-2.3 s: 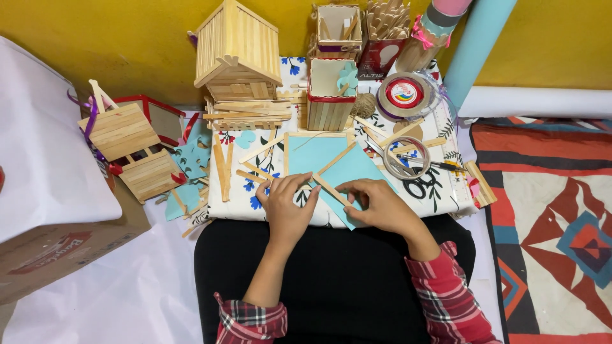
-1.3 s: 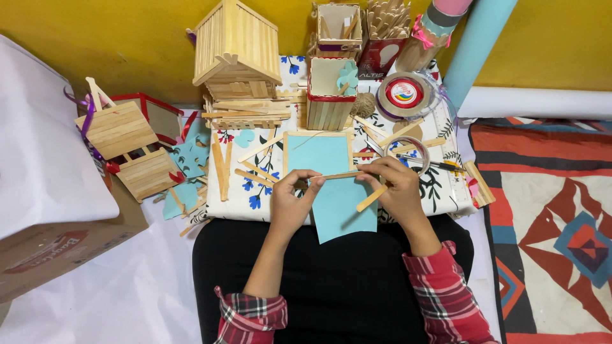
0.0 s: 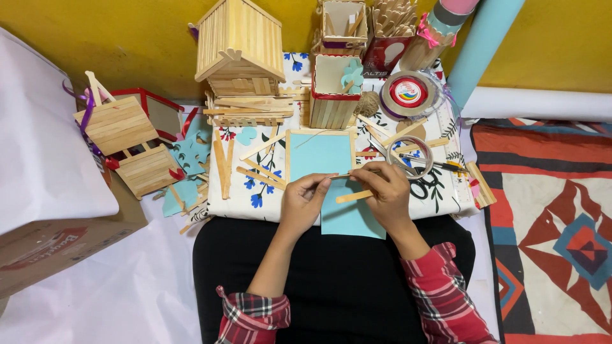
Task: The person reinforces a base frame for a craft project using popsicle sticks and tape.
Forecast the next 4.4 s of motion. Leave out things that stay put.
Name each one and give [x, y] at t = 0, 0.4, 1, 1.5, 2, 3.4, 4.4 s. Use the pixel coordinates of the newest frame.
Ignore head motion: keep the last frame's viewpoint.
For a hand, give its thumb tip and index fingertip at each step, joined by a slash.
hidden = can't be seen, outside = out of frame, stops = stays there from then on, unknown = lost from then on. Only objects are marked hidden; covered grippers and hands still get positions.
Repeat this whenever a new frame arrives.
light blue paper sheet with stick edge: [352, 207] [341, 201] [340, 201] [340, 200] [338, 203] [341, 201] [353, 175]
wooden popsicle stick: [356, 196] [387, 178] [387, 176] [400, 169] [400, 168] [411, 161] [412, 157]
left hand: [329, 181]/[335, 177] [307, 170]/[317, 171] [309, 169]/[318, 172] [308, 168]/[318, 174] [302, 170]/[308, 183] [324, 168]/[308, 181] [318, 168]/[311, 156]
right hand: [356, 171]/[351, 174] [364, 175]/[366, 164] [363, 172]/[367, 167] [367, 169]/[367, 162] [367, 170]/[366, 169] [364, 170]/[365, 161] [406, 159]/[392, 147]

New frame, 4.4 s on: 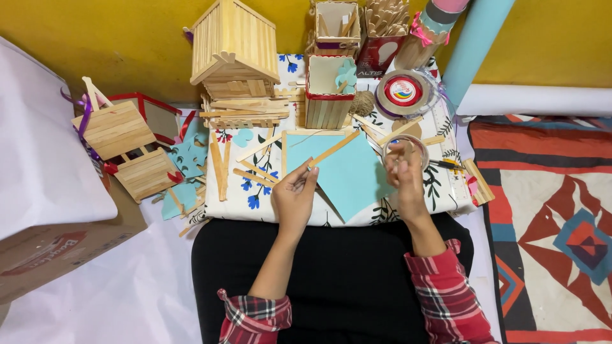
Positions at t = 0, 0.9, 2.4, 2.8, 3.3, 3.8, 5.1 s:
light blue paper sheet with stick edge: [350, 175] [349, 159] [345, 160] [340, 165] stops
wooden popsicle stick: [407, 156] [335, 178] [327, 187] [320, 190] [324, 192] [329, 195] [330, 195]
left hand: [315, 169]/[307, 158] [308, 171]/[308, 160] [307, 171]/[304, 161] [290, 180]/[291, 177] [304, 181]/[302, 181] stops
right hand: [402, 159]/[388, 146] [340, 182]/[338, 176] [339, 188]/[338, 184] [338, 194]/[336, 189] [334, 196]/[332, 191] [354, 210]/[350, 200] [354, 207]/[351, 202]

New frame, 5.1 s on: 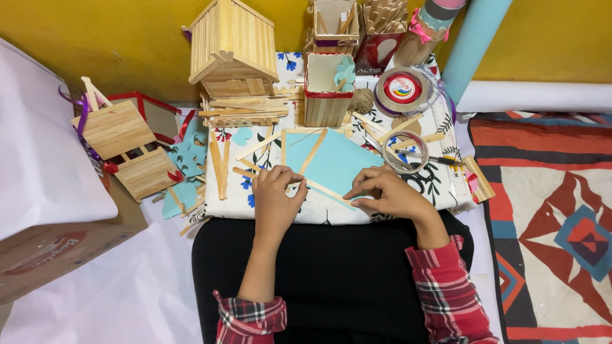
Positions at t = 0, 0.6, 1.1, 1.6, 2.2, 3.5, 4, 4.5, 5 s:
light blue paper sheet with stick edge: [340, 164] [340, 165] [338, 165] [335, 155] [331, 148] [345, 148] [339, 150] [349, 153] [340, 160]
wooden popsicle stick: [329, 193] [327, 191] [324, 191] [323, 188] [320, 182] [336, 179] [333, 182] [333, 186] [322, 191]
left hand: [303, 180]/[302, 181] [320, 186]/[302, 185] [308, 182]/[293, 168] [296, 172]/[288, 172] [291, 171]/[295, 183] [310, 181]/[323, 193] [310, 181]/[314, 195] [324, 190]/[319, 196] [308, 178]/[312, 178]
right hand: [353, 206]/[350, 200] [346, 205]/[342, 198] [344, 201]/[338, 198] [359, 173]/[384, 178] [344, 187]/[351, 194] [350, 176]/[354, 183] [355, 177]/[357, 174] [345, 188]/[357, 158] [348, 198]/[355, 166]

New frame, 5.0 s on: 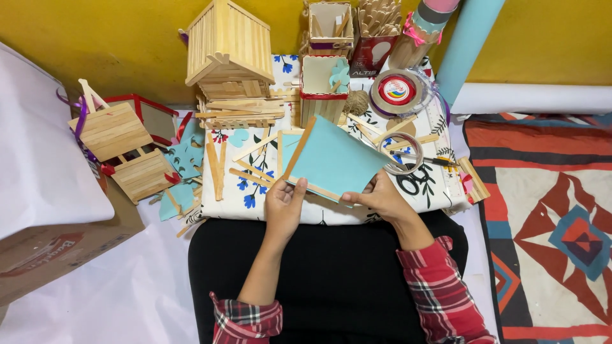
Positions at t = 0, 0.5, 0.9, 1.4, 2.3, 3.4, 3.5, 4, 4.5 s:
light blue paper sheet with stick edge: [336, 161] [336, 213] [331, 219] [330, 222] [322, 181] [321, 176] [317, 173] [310, 167] [315, 171]
wooden popsicle stick: [318, 191] [305, 225] [301, 231] [301, 233] [293, 185] hidden hidden hidden hidden
left hand: [304, 178]/[308, 178] [307, 200]/[310, 195] [313, 193]/[314, 192] [316, 196]/[316, 196] [296, 181]/[296, 194] [324, 208]/[318, 178] [317, 204]/[314, 179] [304, 192]/[308, 176] [328, 205]/[322, 187]
right hand: [344, 198]/[351, 167] [350, 183]/[348, 168] [343, 179]/[342, 180] [337, 190]/[339, 162] [372, 152]/[379, 152] [360, 163]/[361, 163] [359, 164]/[361, 164] [361, 172]/[365, 169] [357, 175]/[359, 172]

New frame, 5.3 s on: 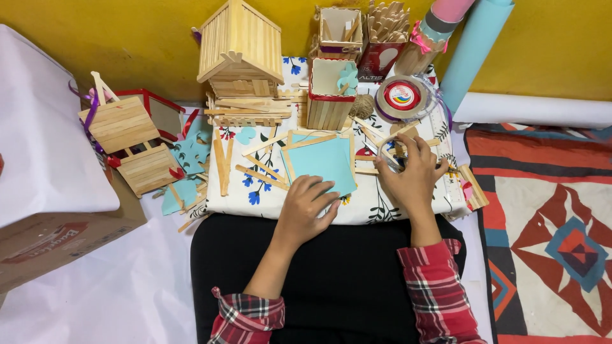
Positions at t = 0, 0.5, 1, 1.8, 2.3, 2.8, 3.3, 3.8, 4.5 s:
wooden popsicle stick: [229, 162] [229, 162] [229, 162] [217, 156] [217, 160] [263, 160] [355, 173] [357, 179] [328, 164]
wooden popsicle stick: [367, 171] [367, 171] [367, 171] [367, 171] [367, 171] [367, 171] [359, 178] [350, 185] [353, 172]
thin roll of tape: [399, 155] [394, 154] [392, 152] [384, 151] [386, 153] [393, 151] stops
left hand: [337, 200]/[340, 194] [321, 192]/[324, 186] [201, 177]/[203, 172] [215, 170]/[216, 175] [211, 167]/[211, 172] [256, 167]/[260, 170] [341, 193]/[333, 192] [338, 199]/[334, 200] [317, 183]/[316, 183]
right hand: [375, 161]/[398, 134] [382, 151]/[395, 137] [383, 154]/[387, 148] [372, 155]/[373, 152] [373, 157]/[374, 153] [361, 163]/[359, 159] [343, 181]/[343, 187] [351, 185]/[355, 191] [357, 175]/[361, 162]

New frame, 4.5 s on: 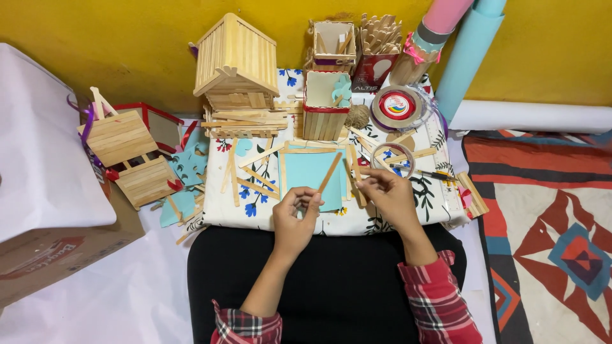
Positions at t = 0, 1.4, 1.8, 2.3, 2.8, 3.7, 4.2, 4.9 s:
light blue paper sheet with stick edge: [311, 180] [302, 181] stops
wooden popsicle stick: [283, 179] [274, 180] [272, 180] stops
wooden popsicle stick: [329, 175] [344, 189] [344, 189] [344, 189] [336, 192] stops
wooden popsicle stick: [354, 182] [351, 175] [349, 176] [339, 178] stops
left hand: [319, 194]/[317, 195] [276, 190]/[269, 186] [340, 208]/[335, 201] [338, 195]/[339, 187] [339, 191]/[338, 197] [332, 193]/[336, 198] stops
right hand: [358, 185]/[362, 173] [358, 181]/[358, 175] [357, 185]/[359, 183] [355, 185]/[353, 179] [343, 194]/[342, 195] [347, 192]/[340, 191] [341, 191]/[342, 192] [344, 188]/[344, 194]

